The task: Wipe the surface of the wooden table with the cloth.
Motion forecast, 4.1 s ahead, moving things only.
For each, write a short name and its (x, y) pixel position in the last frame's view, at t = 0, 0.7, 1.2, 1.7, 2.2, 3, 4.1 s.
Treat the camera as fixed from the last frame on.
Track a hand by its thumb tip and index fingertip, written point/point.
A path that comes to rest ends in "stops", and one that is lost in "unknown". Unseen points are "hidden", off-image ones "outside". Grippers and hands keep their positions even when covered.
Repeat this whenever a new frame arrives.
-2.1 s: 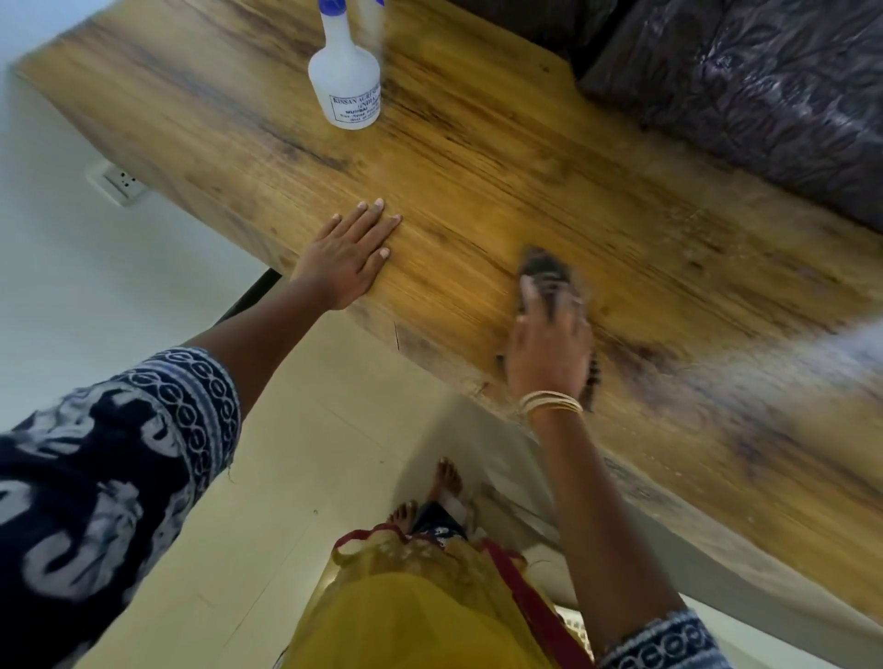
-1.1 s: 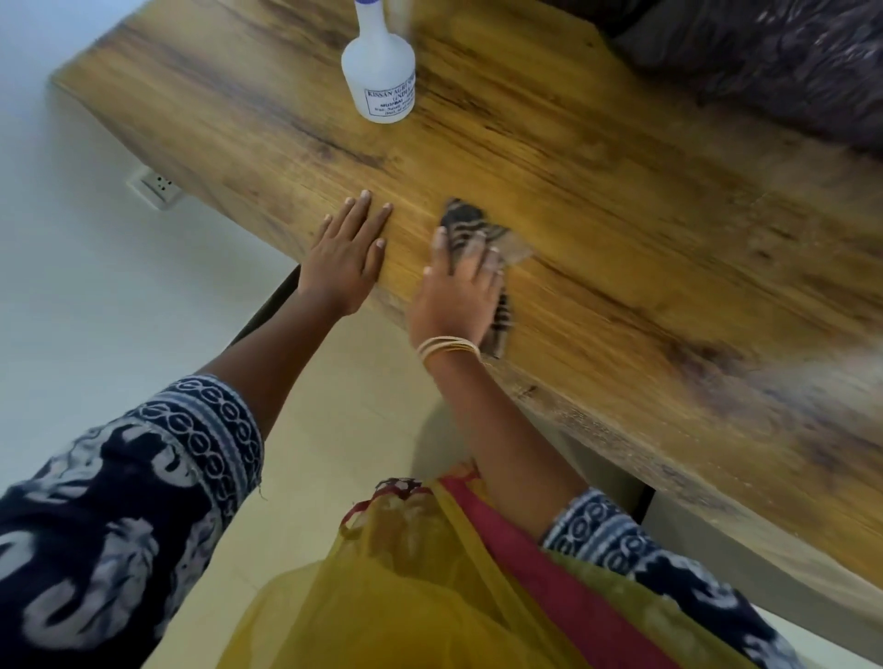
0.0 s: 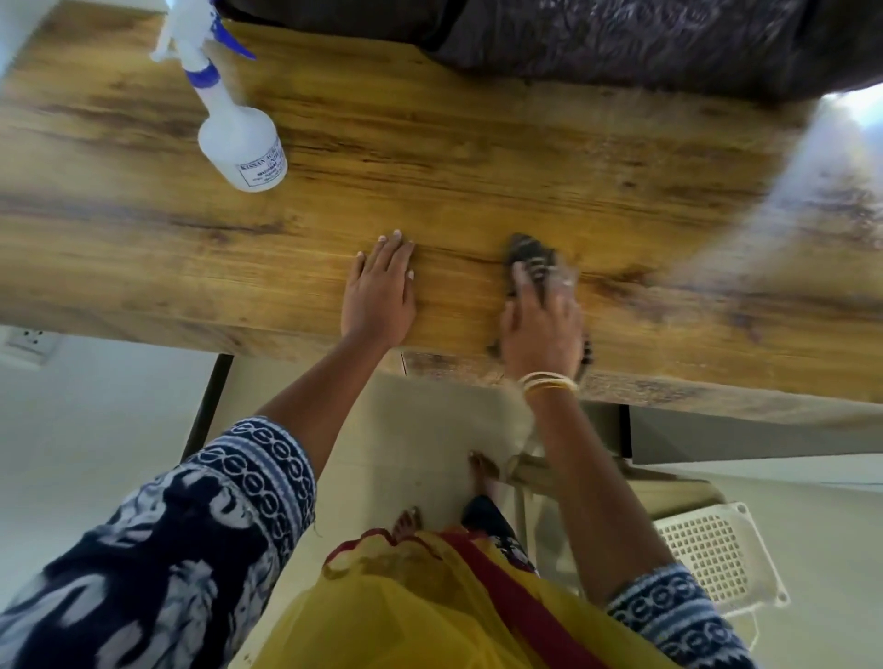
dark striped cloth: (538, 287) (563, 213) (561, 149) (680, 118) (504, 84) (389, 65) (513, 74)
left hand: (405, 272)/(404, 243) (415, 245)/(417, 218) (457, 164)/(449, 132) (458, 156)/(449, 127) (458, 149)/(441, 122) stops
right hand: (527, 304)/(539, 268) (542, 231)/(548, 203) (522, 161)/(530, 130) (658, 120)/(680, 96) (491, 69)/(480, 48) (390, 81)/(369, 60) (499, 58)/(497, 46)

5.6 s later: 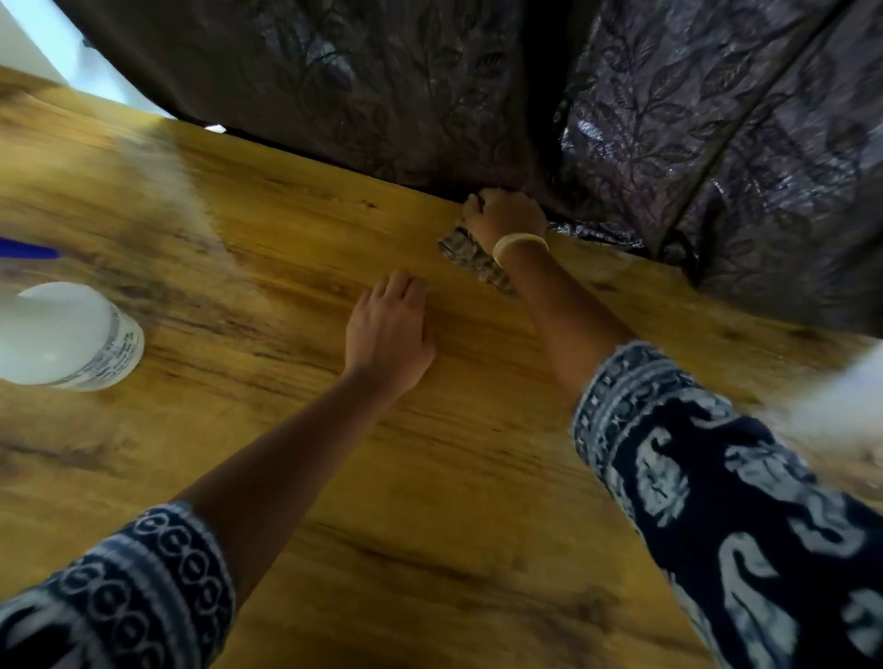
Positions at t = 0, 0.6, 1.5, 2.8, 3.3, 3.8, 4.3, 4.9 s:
dark striped cloth: (477, 248) (627, 287) (676, 303) (768, 330) (697, 307) (843, 351) (819, 339) (843, 354)
left hand: (428, 319)/(426, 287) (549, 304)/(540, 261) (543, 300)/(538, 261) (634, 312)/(655, 274) stops
right hand: (484, 201)/(493, 220) (623, 235)/(625, 249) (693, 256)/(690, 269) (791, 284)/(781, 294) (710, 265)/(701, 276) (860, 305)/(852, 320) (845, 297)/(843, 311) (863, 314)/(861, 323)

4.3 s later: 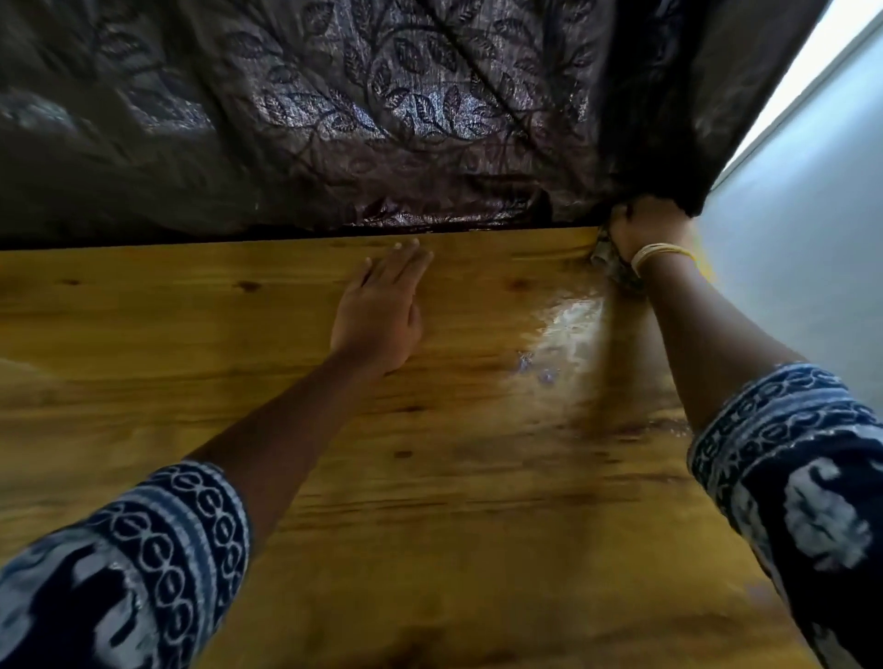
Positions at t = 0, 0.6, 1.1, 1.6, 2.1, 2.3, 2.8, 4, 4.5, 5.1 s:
dark striped cloth: (621, 254) (648, 259) (652, 269) (489, 279) (688, 295) (588, 297) (707, 365) (652, 438) (658, 463) (443, 532)
left hand: (409, 297)/(423, 250) (407, 295)/(424, 248) (408, 294)/(423, 249) (407, 295)/(421, 248) (408, 294)/(420, 246) (409, 293)/(421, 245) (396, 363)/(402, 319) (343, 491)/(329, 437) (343, 496)/(329, 441) (346, 566)/(341, 504)
right hand: (623, 205)/(633, 218) (645, 216)/(655, 223) (661, 244)/(665, 228) (464, 276)/(477, 231) (669, 305)/(704, 275) (556, 298)/(583, 259) (696, 384)/(721, 340) (616, 439)/(667, 406) (662, 492)/(679, 434) (420, 579)/(416, 507)

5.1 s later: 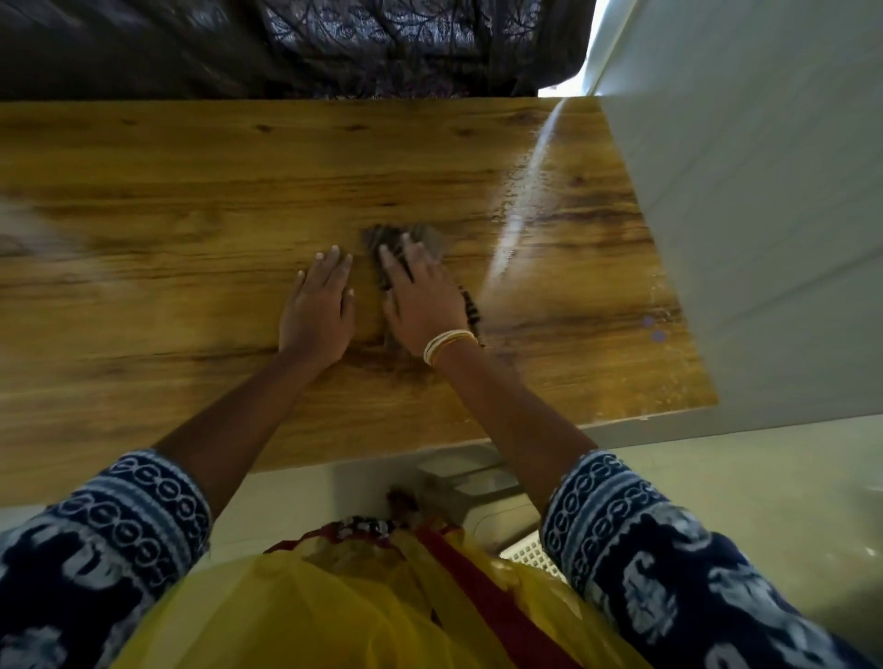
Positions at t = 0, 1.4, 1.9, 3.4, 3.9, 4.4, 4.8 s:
dark striped cloth: (411, 269) (623, 360) (661, 345) (480, 342) (494, 327) (172, 380) outside
left hand: (346, 291)/(341, 257) (356, 372)/(359, 330) (355, 371)/(363, 328) (353, 373)/(361, 330) (295, 399)/(293, 355) outside outside
right hand: (396, 297)/(393, 256) (585, 367)/(610, 336) (642, 350)/(673, 322) (495, 362)/(495, 317) (459, 341)/(490, 304) (119, 421)/(141, 361) outside

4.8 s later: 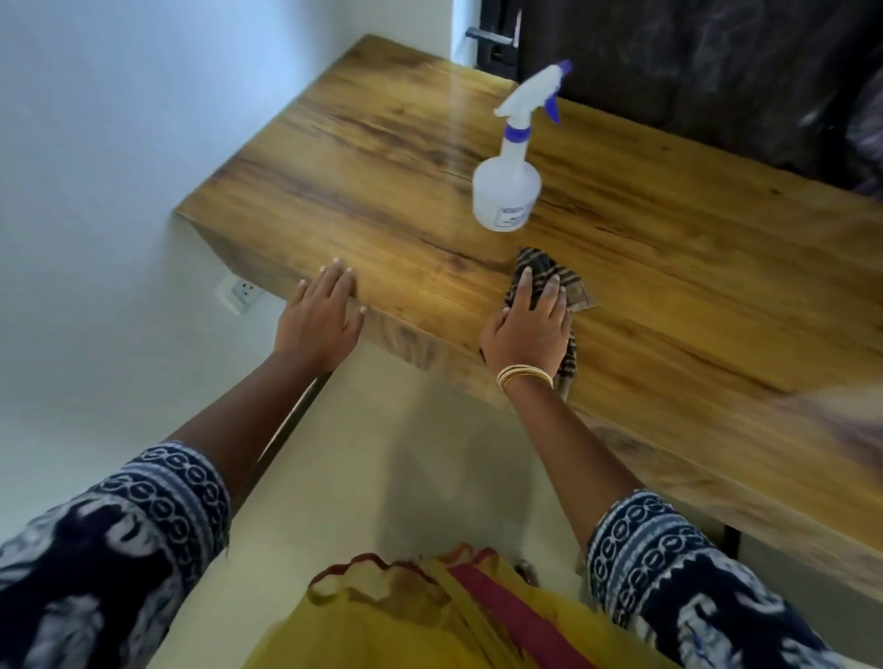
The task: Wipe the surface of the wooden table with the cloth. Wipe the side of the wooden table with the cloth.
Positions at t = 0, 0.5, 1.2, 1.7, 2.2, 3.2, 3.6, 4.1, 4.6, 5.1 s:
dark striped cloth: (544, 301) (395, 221) (259, 171) (213, 210) (263, 239) (295, 242) (296, 229) (300, 230) (315, 285) (365, 326)
left hand: (357, 309)/(345, 271) (292, 297)/(274, 259) (189, 274)/(185, 236) (153, 299)/(152, 249) (172, 304)/(166, 253) (214, 230)/(219, 203) (223, 226)/(234, 206) (215, 227)/(231, 211) (239, 257)/(215, 224) (305, 318)/(230, 261)
right hand: (503, 314)/(528, 277) (368, 244)/(380, 208) (233, 189)/(242, 160) (201, 227)/(192, 219) (263, 262)/(247, 252) (307, 255)/(278, 235) (308, 242)/(278, 222) (306, 235)/(275, 224) (327, 297)/(292, 274) (361, 348)/(339, 324)

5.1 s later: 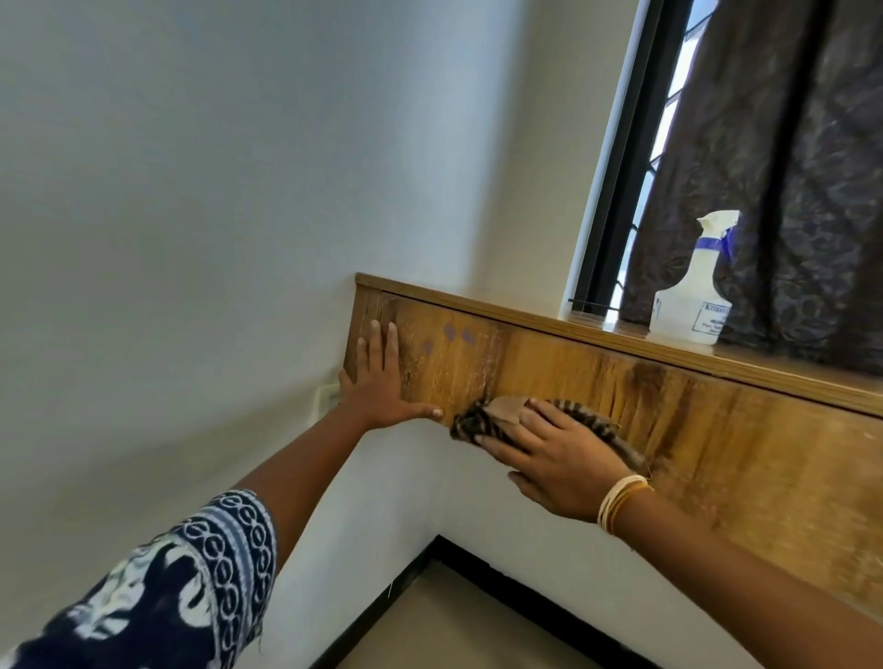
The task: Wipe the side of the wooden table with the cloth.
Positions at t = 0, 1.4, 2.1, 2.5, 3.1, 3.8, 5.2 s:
dark striped cloth: (531, 430) (455, 374) (414, 330) (380, 370) (379, 372) (374, 361) (422, 305)
left hand: (444, 413)/(388, 324) (411, 415)/(358, 344) (350, 415)/(338, 358) (317, 418)/(318, 357) (307, 419)/(316, 358) (310, 417)/(324, 362) (364, 319)/(353, 270)
right hand: (513, 474)/(490, 428) (446, 404)/(417, 369) (398, 347)/(381, 315) (371, 400)/(354, 369) (369, 401)/(351, 369) (368, 375)/(357, 343) (419, 331)/(412, 285)

